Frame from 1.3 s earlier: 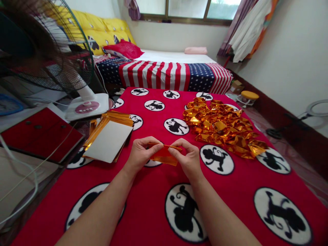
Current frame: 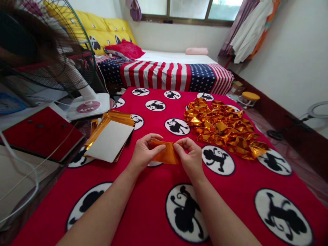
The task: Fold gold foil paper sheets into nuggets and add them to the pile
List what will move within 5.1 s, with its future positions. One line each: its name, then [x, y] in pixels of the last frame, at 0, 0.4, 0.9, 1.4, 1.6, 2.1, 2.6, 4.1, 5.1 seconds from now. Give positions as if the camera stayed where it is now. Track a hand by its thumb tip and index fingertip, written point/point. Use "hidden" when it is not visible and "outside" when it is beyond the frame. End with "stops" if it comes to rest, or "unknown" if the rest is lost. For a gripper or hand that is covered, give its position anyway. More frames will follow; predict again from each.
gold foil paper sheet: [166, 152] [167, 155] [162, 151] [165, 154] [165, 155] [165, 156] [164, 152] [162, 152] [170, 138]
left hand: [167, 146]/[162, 139] [168, 148]/[163, 139] [162, 143]/[151, 136] [166, 147]/[157, 136] [168, 149]/[160, 134] [165, 148]/[157, 133] [156, 142]/[148, 131] [163, 145]/[154, 135] [168, 149]/[171, 138]
right hand: [175, 144]/[177, 147] [169, 149]/[173, 143] [176, 147]/[180, 142] [170, 151]/[171, 152] [170, 152]/[171, 153] [170, 152]/[171, 153] [173, 150]/[175, 152] [171, 147]/[168, 151] [165, 149]/[169, 136]

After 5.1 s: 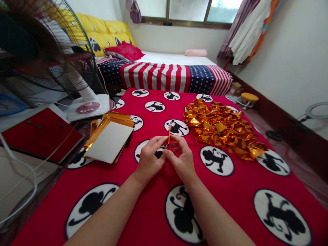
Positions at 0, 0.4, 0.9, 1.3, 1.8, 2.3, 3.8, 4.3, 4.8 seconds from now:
gold foil paper sheet: [169, 139] [172, 140] [164, 153] [166, 154] [166, 153] [167, 153] [167, 155] [167, 152] [166, 148]
left hand: [167, 150]/[170, 138] [168, 149]/[170, 139] [161, 142]/[158, 142] [165, 147]/[163, 145] [164, 146]/[163, 146] [165, 146]/[164, 147] [165, 145]/[164, 147] [156, 141]/[157, 145] [153, 137]/[154, 134]
right hand: [165, 149]/[169, 137] [176, 143]/[171, 140] [173, 146]/[172, 148] [173, 145]/[173, 149] [173, 145]/[172, 148] [174, 145]/[174, 150] [176, 145]/[174, 148] [180, 143]/[178, 145] [176, 142]/[178, 139]

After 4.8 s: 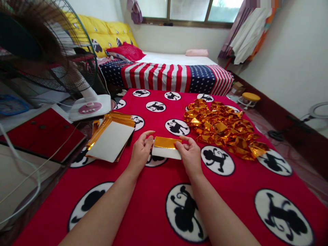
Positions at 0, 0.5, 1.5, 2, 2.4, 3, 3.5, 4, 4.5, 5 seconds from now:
gold foil paper sheet: [167, 148] [168, 143] [163, 150] [163, 149] [167, 150] [167, 148] [167, 145] [167, 140] [168, 141] [166, 144]
left hand: [154, 137]/[154, 134] [162, 147]/[159, 134] [156, 138]/[155, 145] [155, 140]/[153, 144] [160, 143]/[156, 135] [155, 143]/[158, 141] [161, 147]/[159, 136] [163, 149]/[160, 139] [163, 149]/[161, 140] [165, 153]/[165, 148]
right hand: [177, 141]/[179, 139] [180, 140]/[179, 138] [174, 145]/[177, 138] [174, 146]/[177, 140] [179, 143]/[181, 140] [182, 148]/[176, 146] [175, 149]/[175, 141] [175, 148]/[174, 142] [173, 148]/[172, 143] [169, 151]/[169, 148]

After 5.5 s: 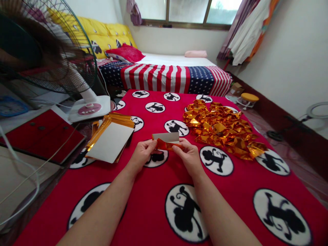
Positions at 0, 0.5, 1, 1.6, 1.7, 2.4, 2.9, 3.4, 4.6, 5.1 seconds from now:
left hand: [159, 141]/[164, 145] [163, 146]/[163, 143] [163, 145]/[161, 143] [163, 145]/[162, 144] [162, 144]/[162, 142] [163, 144]/[163, 142] [163, 145]/[161, 143] [163, 147]/[160, 136] [162, 143]/[157, 144] [161, 143]/[156, 144]
right hand: [173, 146]/[169, 145] [172, 148]/[171, 144] [174, 146]/[172, 144] [175, 144]/[173, 139] [175, 144]/[173, 139] [175, 144]/[174, 147] [173, 146]/[174, 147] [172, 147]/[175, 147] [176, 143]/[177, 146] [176, 145]/[181, 151]

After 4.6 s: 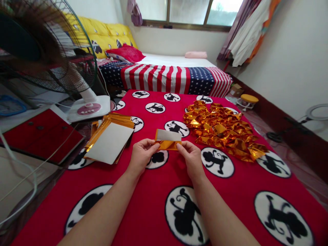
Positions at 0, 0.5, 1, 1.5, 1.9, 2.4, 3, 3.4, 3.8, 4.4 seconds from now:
gold foil paper sheet: [168, 140] [168, 141] [169, 141] [168, 142] [168, 143] [167, 143] [167, 146] stops
left hand: [162, 145]/[157, 145] [161, 144]/[157, 145] [162, 144]/[157, 145] [161, 145]/[155, 139] [160, 144]/[153, 136] [160, 144]/[153, 136] [158, 147]/[155, 139] [156, 149]/[156, 141] [155, 148]/[158, 148] [163, 151]/[159, 149]
right hand: [177, 145]/[177, 147] [176, 147]/[181, 153] [177, 147]/[182, 152] [176, 147]/[183, 147] [176, 147]/[183, 145] [175, 149]/[181, 143] [174, 151]/[178, 144] [177, 153]/[179, 143] [176, 153]/[173, 154] [167, 152]/[173, 154]

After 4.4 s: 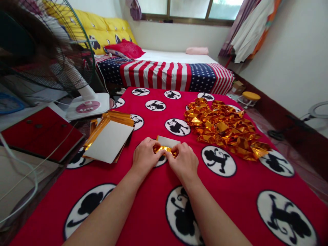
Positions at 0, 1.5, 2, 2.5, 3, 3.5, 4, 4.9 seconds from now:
gold foil paper sheet: [168, 146] [167, 146] [167, 146] [167, 147] [168, 146] [173, 157] [170, 160] [170, 160]
left hand: [163, 149]/[160, 148] [167, 165]/[166, 149] [162, 165]/[167, 151] [165, 165]/[167, 150] [165, 165]/[167, 151] [163, 160]/[168, 164] [164, 167]/[169, 165] [167, 149]/[165, 147]
right hand: [167, 151]/[173, 152] [176, 155]/[174, 154] [158, 163]/[162, 147] [161, 176]/[174, 153] [156, 175]/[167, 150] [191, 164]/[188, 154] [179, 176]/[173, 172] [177, 178]/[172, 180]

